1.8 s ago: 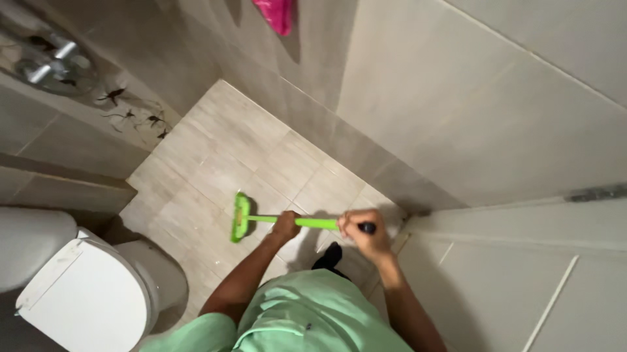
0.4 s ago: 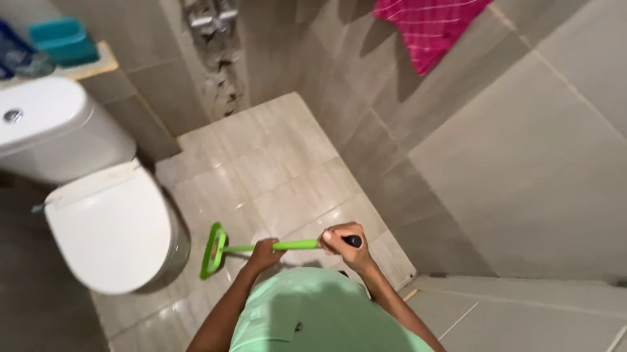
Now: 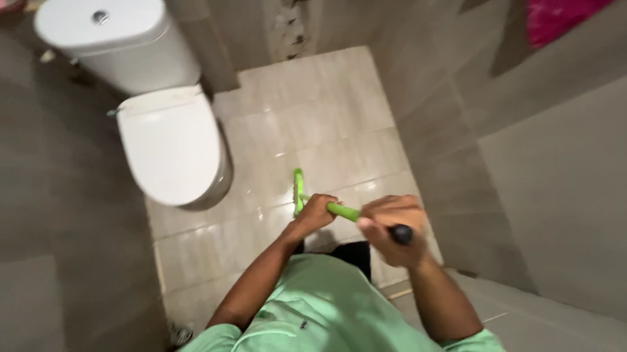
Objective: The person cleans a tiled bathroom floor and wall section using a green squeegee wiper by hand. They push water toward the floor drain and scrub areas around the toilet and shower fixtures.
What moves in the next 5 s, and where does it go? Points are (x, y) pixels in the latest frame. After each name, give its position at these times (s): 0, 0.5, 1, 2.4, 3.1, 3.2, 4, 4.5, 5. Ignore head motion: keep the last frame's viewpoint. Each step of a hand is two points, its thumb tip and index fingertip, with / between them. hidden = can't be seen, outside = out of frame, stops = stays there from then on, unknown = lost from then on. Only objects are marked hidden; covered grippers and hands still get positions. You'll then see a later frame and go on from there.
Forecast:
green long-handled squeegee brush: (335, 208) (290, 226) (241, 244) (229, 249) (252, 217) (246, 226) (311, 162) (379, 104) (448, 83)
left hand: (336, 209)/(336, 211) (293, 222)/(293, 223) (249, 241)/(251, 239) (243, 253)/(242, 252) (263, 220)/(263, 220) (259, 224)/(258, 227) (313, 173)/(313, 177) (366, 130)/(367, 132) (431, 111)/(431, 112)
right hand: (368, 215)/(392, 235) (313, 225)/(339, 234) (273, 237)/(292, 244) (244, 235)/(263, 238) (271, 199)/(290, 207) (266, 205)/(273, 212) (364, 111)/(367, 139) (462, 30)/(464, 67) (524, 16)/(527, 48)

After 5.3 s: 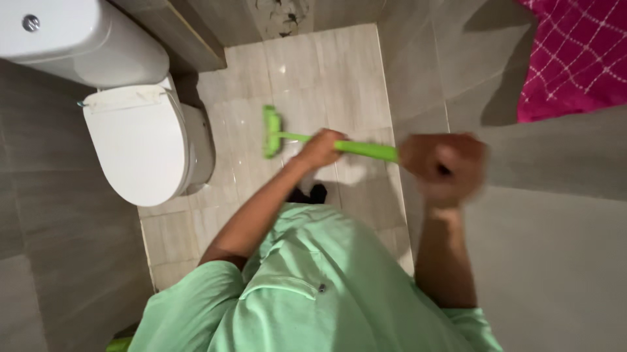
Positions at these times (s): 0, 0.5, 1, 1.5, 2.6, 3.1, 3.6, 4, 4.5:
green long-handled squeegee brush: (347, 147) (346, 101) (279, 55) (316, 23) (429, 85) (405, 81) (417, 58) (439, 111) (412, 98)
left hand: (344, 153)/(347, 147) (344, 114)/(349, 110) (289, 73)/(293, 69) (320, 51)/(320, 57) (400, 100)/(401, 104) (381, 89)/(382, 90) (382, 67)/(382, 68) (391, 113)/(396, 113) (377, 100)/(378, 100)
right hand: (443, 150)/(439, 179) (382, 84)/(387, 113) (320, 15)/(326, 46) outside/(384, 14) (527, 79)/(496, 107) (472, 103)/(455, 115) (504, 84)/(478, 102) (553, 142)/(507, 154) (499, 143)/(470, 155)

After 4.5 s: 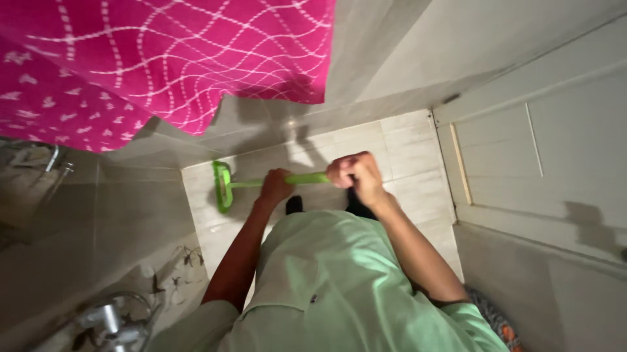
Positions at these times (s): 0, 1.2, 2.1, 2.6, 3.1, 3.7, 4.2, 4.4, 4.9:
green long-handled squeegee brush: (295, 179) (409, 175) (396, 240) (368, 249) (354, 268) (365, 296) (389, 294) (414, 309) outside
left hand: (295, 180)/(295, 177) (390, 180)/(390, 170) (388, 220)/(389, 211) (365, 233)/(367, 222) (358, 246)/(356, 242) (364, 264)/(360, 266) (382, 257)/(382, 260) (410, 264)/(407, 264) (391, 341)/(390, 337)
right hand: (349, 163)/(356, 183) (499, 181)/(497, 192) (461, 304)/(477, 299) (410, 277)/(427, 277) (397, 283)/(416, 282) (405, 323)/(416, 320) outside/(441, 343) outside outside

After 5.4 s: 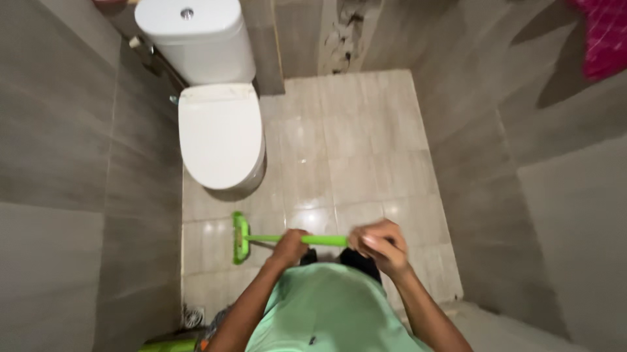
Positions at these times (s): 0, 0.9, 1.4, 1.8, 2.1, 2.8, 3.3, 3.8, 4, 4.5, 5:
green long-handled squeegee brush: (310, 240) (274, 251) (303, 242) (259, 245) (282, 236) (283, 240) (297, 219) (268, 244) (276, 241) (269, 267) (278, 249)
left hand: (307, 241)/(309, 239) (284, 243)/(281, 244) (311, 237)/(313, 232) (266, 237)/(264, 242) (294, 225)/(289, 233) (292, 239)/(292, 238) (308, 218)/(307, 218) (278, 245)/(280, 242) (286, 242)/(286, 240) (285, 264)/(283, 263) (297, 236)/(293, 243)
right hand: (369, 236)/(377, 255) (307, 244)/(324, 258) (363, 251)/(385, 259) (282, 236)/(302, 245) (310, 263)/(339, 265) (316, 252)/(345, 259) (319, 223)/(344, 233) (305, 230)/(330, 240) (304, 234)/(324, 244) (303, 271)/(332, 274) (289, 274)/(318, 277)

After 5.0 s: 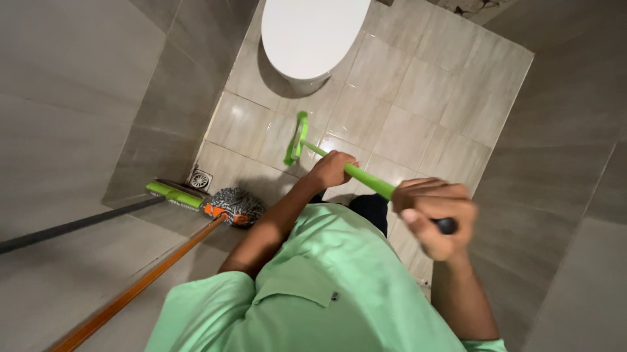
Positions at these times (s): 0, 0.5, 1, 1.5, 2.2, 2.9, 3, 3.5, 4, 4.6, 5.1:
green long-handled squeegee brush: (354, 171) (314, 173) (334, 166) (358, 178) (333, 180) (364, 160) (343, 143) (348, 124) (310, 115) (351, 139) (357, 136)
left hand: (356, 166)/(347, 170) (315, 163)/(310, 167) (330, 160)/(327, 159) (355, 167)/(351, 166) (333, 167)/(329, 167) (360, 151)/(356, 151) (336, 140)/(333, 140) (347, 118)/(343, 121) (312, 110)/(311, 109) (341, 135)/(341, 134) (352, 133)/(350, 132)
right hand: (410, 210)/(431, 227) (368, 200)/(376, 214) (402, 186)/(403, 209) (447, 236)/(429, 244) (402, 210)/(402, 228) (412, 177)/(419, 205) (415, 133)/(423, 167) (398, 75)/(389, 117) (393, 78)/(379, 116) (467, 136)/(442, 170) (435, 131)/(409, 159)

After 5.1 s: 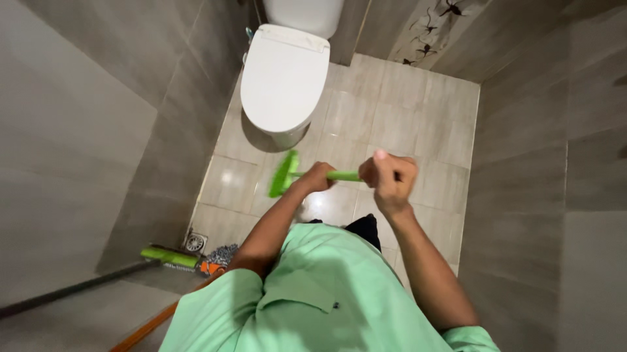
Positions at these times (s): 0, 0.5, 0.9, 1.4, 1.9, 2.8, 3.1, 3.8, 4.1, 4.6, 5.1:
green long-handled squeegee brush: (334, 176) (278, 159) (301, 168) (269, 182) (328, 165) (355, 155) (305, 173) (320, 177) (299, 203) (297, 195) (323, 173)
left hand: (333, 179)/(331, 179) (282, 162)/(280, 158) (306, 175)/(302, 176) (274, 184)/(270, 183) (329, 172)/(326, 171) (355, 164)/(353, 163) (301, 180)/(301, 178) (318, 182)/(316, 183) (299, 203)/(297, 204) (300, 197)/(297, 198) (323, 179)/(320, 180)
right hand: (385, 151)/(373, 179) (310, 156)/(312, 170) (335, 146)/(332, 168) (305, 153)/(306, 172) (356, 139)/(363, 165) (400, 111)/(403, 147) (370, 132)/(370, 153) (389, 134)/(396, 149) (334, 168)/(345, 191) (346, 170)/(355, 189) (368, 142)/(384, 170)

